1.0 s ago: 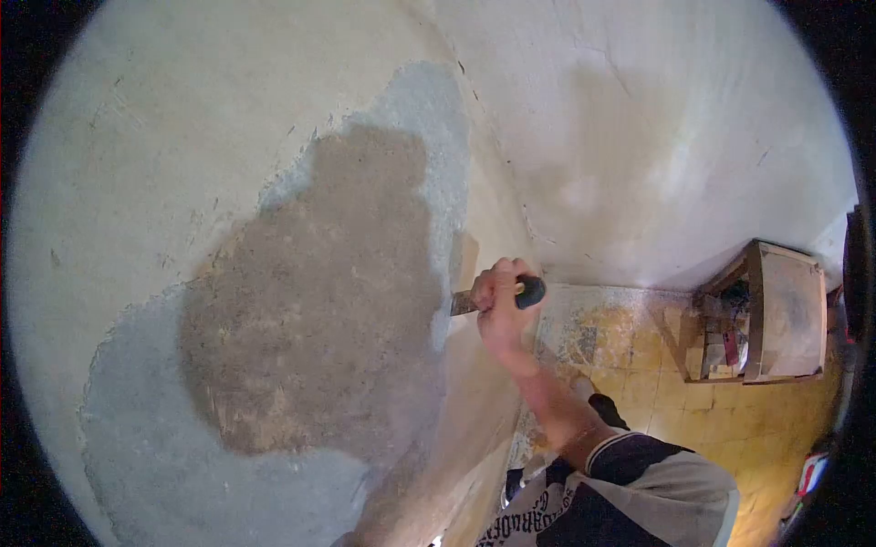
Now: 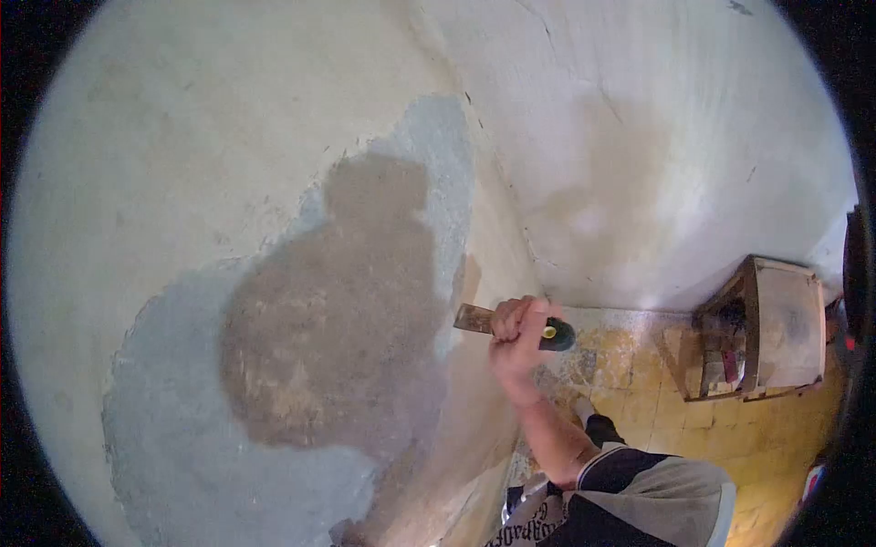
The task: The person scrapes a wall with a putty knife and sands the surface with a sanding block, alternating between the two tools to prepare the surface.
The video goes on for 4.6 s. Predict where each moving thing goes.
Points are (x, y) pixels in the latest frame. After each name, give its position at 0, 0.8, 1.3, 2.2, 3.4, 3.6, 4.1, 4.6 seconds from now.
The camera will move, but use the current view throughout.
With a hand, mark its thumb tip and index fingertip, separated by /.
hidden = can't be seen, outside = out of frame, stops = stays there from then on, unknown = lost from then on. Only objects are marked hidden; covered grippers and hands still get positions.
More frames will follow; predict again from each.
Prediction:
sanding block: hidden outside outside (555, 492) (546, 512) (545, 508) (546, 504) (549, 501)
putty knife with black handle: (504, 324) (598, 444) (567, 438) (461, 381) (458, 399) (477, 420) (473, 414) (463, 392)
left hand: (361, 546)/outside outside outside (572, 481)/(557, 487) (560, 506)/(546, 513) (555, 503)/(543, 512) (553, 500)/(543, 510) (560, 495)/(550, 507)
right hand: (519, 296)/(521, 312) (583, 448)/(591, 448) (560, 433)/(573, 440) (531, 420)/(526, 410) (500, 439)/(495, 431) (525, 448)/(519, 437) (533, 452)/(521, 439) (515, 434)/(505, 417)

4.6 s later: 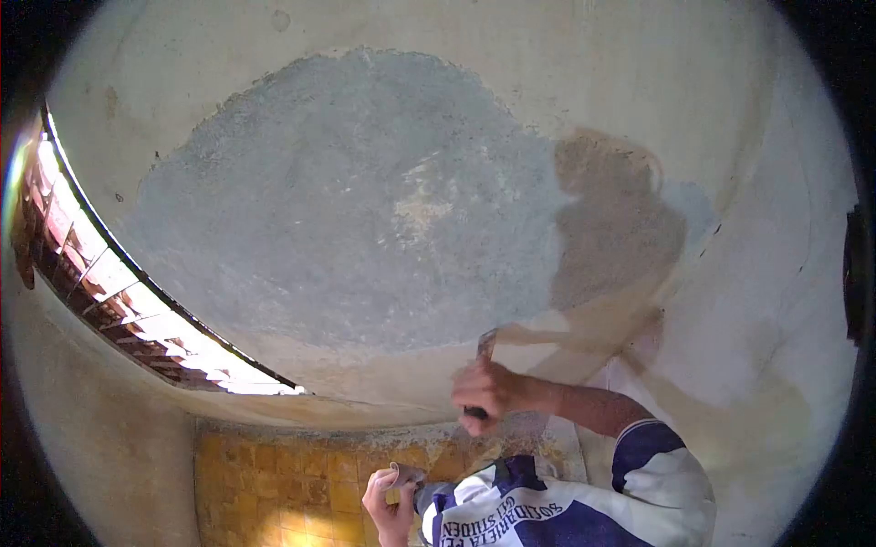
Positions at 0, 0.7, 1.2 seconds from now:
putty knife with black handle: (485, 358) (505, 379) (522, 362)
right hand: (465, 420)/(477, 404) (502, 439)/(508, 427) (511, 378)/(517, 378)

